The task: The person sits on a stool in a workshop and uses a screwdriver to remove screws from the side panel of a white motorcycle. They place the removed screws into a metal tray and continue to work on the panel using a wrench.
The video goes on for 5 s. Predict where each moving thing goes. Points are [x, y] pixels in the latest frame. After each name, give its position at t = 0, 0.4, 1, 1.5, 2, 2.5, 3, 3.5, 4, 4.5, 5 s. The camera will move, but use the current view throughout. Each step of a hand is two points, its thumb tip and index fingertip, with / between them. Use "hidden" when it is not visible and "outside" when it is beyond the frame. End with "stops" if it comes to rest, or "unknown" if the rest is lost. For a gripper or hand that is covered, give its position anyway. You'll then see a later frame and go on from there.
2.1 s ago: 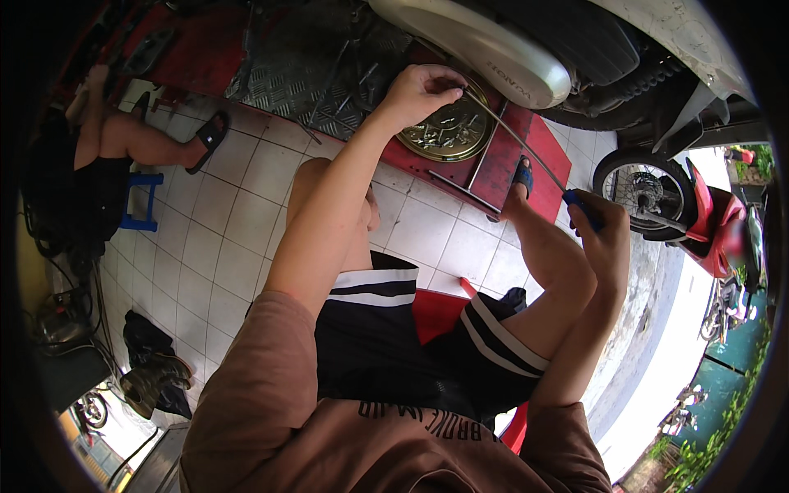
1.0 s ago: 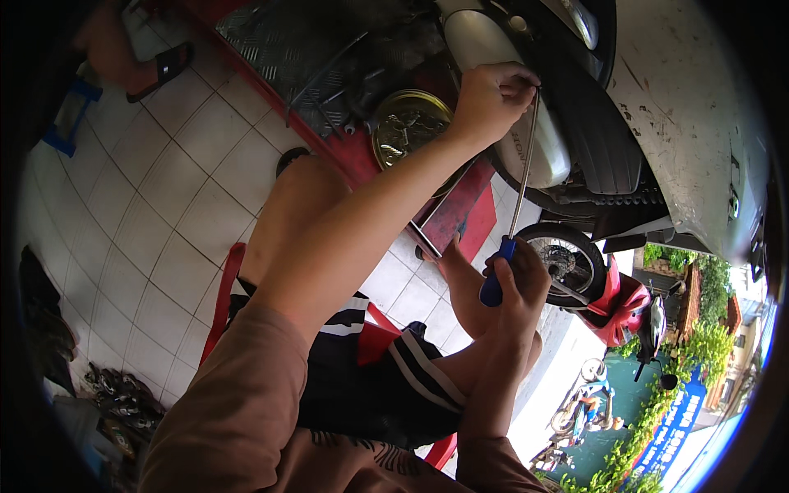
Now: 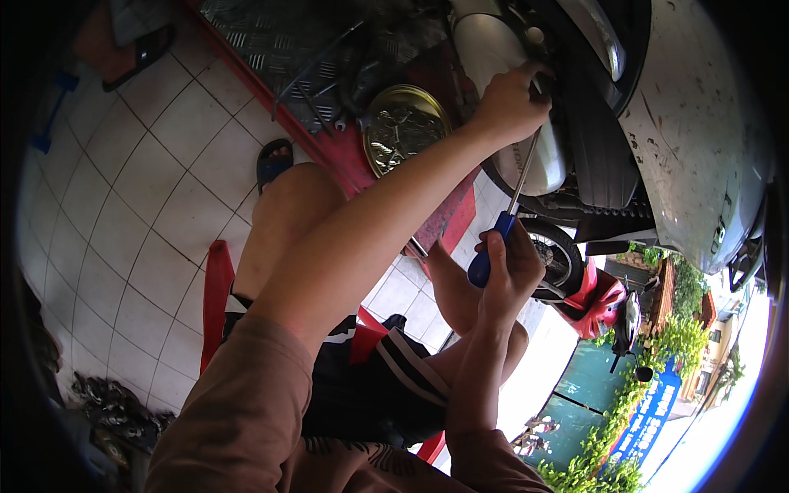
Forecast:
blue-handled screwdriver: [512, 208] [518, 199] [500, 169] [506, 137] [509, 150] [495, 133] [507, 138] [517, 144] [510, 142] [501, 144] [512, 139]
left hand: [548, 99]/[552, 75] [545, 87]/[543, 69] [464, 104]/[460, 116] [447, 160]/[451, 213] [463, 225]/[456, 212] [433, 160]/[424, 194] [469, 220]/[432, 202] [471, 208]/[459, 187] [445, 169]/[447, 209] [452, 212]/[422, 199] [448, 205]/[411, 200]
right hand: [490, 234]/[504, 216] [522, 218]/[495, 197] [515, 167]/[497, 159] [498, 118]/[482, 108] [482, 125]/[451, 127] [478, 130]/[454, 112] [487, 122]/[460, 124] [493, 136]/[470, 133] [484, 142]/[462, 117] [475, 128]/[457, 122] [492, 134]/[460, 132]

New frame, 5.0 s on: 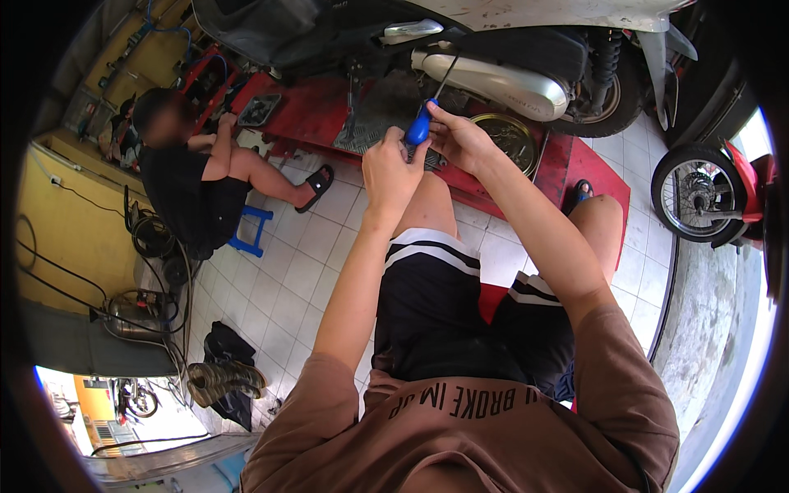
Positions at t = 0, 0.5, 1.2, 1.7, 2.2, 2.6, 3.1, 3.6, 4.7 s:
left hand: [427, 143]/[404, 149] [407, 123]/[427, 143] [408, 126]/[430, 146] [436, 149]/[418, 144] [414, 127]/[416, 141] [424, 134]/[414, 137] [398, 115]/[417, 133] [430, 138]/[420, 128] [420, 124]/[435, 142]

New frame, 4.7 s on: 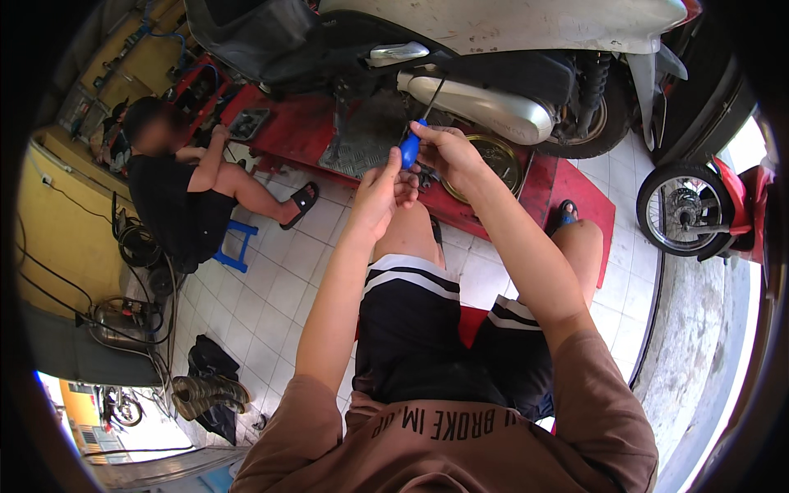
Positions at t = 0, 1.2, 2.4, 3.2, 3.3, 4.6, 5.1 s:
left hand: [401, 152]/[416, 170] [400, 156]/[404, 170] [403, 156]/[394, 151] [394, 153]/[393, 143] [393, 155]/[397, 144] [397, 167]/[387, 152] [394, 148]/[411, 163]

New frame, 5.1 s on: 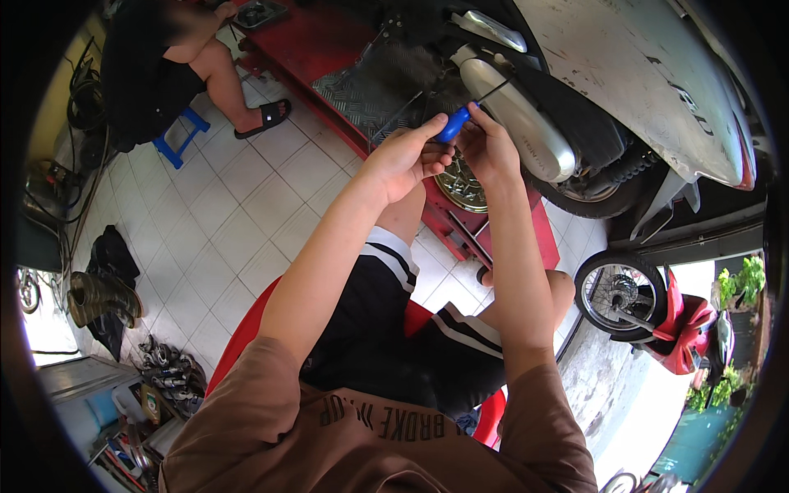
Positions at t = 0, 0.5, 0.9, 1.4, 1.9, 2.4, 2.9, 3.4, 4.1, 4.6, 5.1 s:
blue-handled screwdriver: [473, 105] [470, 105] [471, 108] [472, 107] [478, 171] [508, 245] [507, 241] [511, 231] [508, 222] stops
metal T-handle socket wrench: [480, 229] [480, 229] [480, 229] [480, 229] [480, 229] [480, 229] [480, 229] [480, 229] [480, 229] [480, 229] [498, 182]
left hand: [445, 116]/[449, 140] [453, 138]/[435, 129] [458, 119]/[458, 151] [443, 107]/[460, 134] [471, 240]/[448, 231] [474, 194]/[471, 188] [465, 210]/[465, 210] [467, 207]/[468, 210] [466, 196]/[468, 195] [463, 188]/[465, 186] [468, 195]/[470, 196]
right hand: [474, 105]/[466, 110] [484, 105]/[474, 108] [482, 103]/[480, 105] [484, 100]/[478, 105] [483, 185]/[479, 186] [502, 243]/[511, 246] [503, 235]/[513, 242] [504, 233]/[512, 240] [483, 228]/[497, 232] stops

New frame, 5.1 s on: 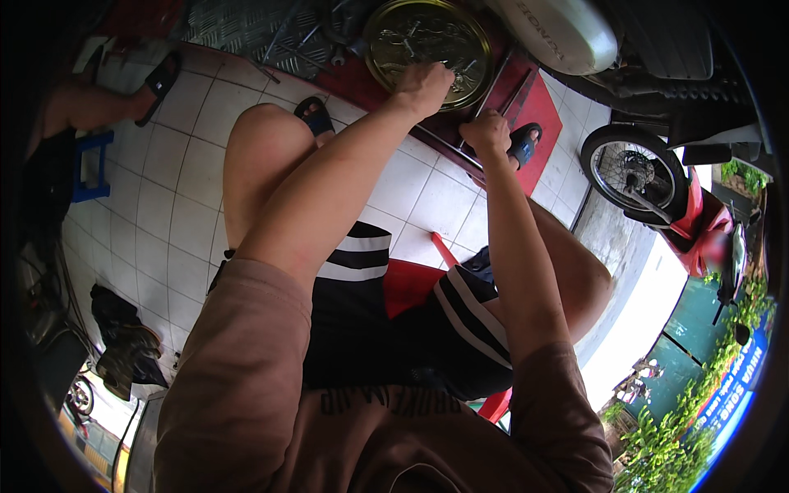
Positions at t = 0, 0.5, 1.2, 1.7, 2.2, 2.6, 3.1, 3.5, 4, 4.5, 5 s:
metal T-handle socket wrench: [486, 99] [497, 95] [531, 117] [509, 114] [506, 116] [497, 117] [507, 119] [511, 120] [507, 113] stops
long metal bolt: hidden hidden outside outside outside outside [483, 1] [488, 5] hidden hidden hidden
left hand: [434, 85]/[438, 84] [435, 76]/[437, 75] [447, 4]/[457, 6] outside [463, 4]/[467, 8] [469, 8]/[470, 4] [486, 11]/[486, 11] [492, 6]/[492, 2] [491, 6]/outside [489, 4]/outside [499, 2]/outside
right hand: [470, 127]/[483, 121] [488, 122]/[499, 125] [513, 177]/[499, 195] [512, 169]/[494, 195] [507, 169]/[493, 191] [488, 170]/[476, 189] [493, 173]/[479, 187] [493, 168]/[477, 181] [487, 164]/[469, 177] [493, 165]/[480, 180] [489, 161]/[471, 176]

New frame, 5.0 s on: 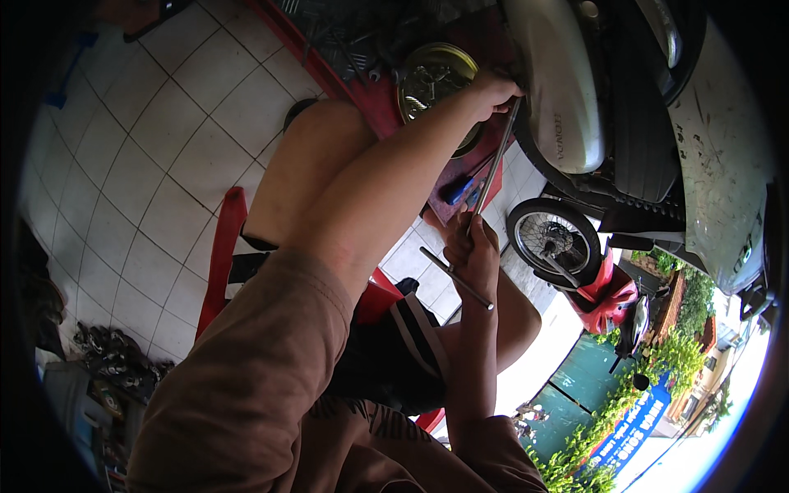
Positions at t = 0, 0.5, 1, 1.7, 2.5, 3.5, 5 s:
metal T-handle socket wrench: [492, 176] [477, 177] [472, 175] [459, 154] [460, 125] [491, 185] [471, 146]
left hand: [528, 92]/[525, 85] [523, 86]/[523, 83] [521, 84]/[518, 84] [505, 76]/[507, 82] [440, 113]/[438, 114] [485, 232]/[479, 227] [418, 212]/[386, 148]
right hand: [479, 214]/[463, 222] [465, 205]/[446, 212] [465, 198]/[443, 204] [453, 172]/[437, 175] [429, 130]/[425, 130] [461, 166]/[453, 171] [495, 145]/[452, 151]

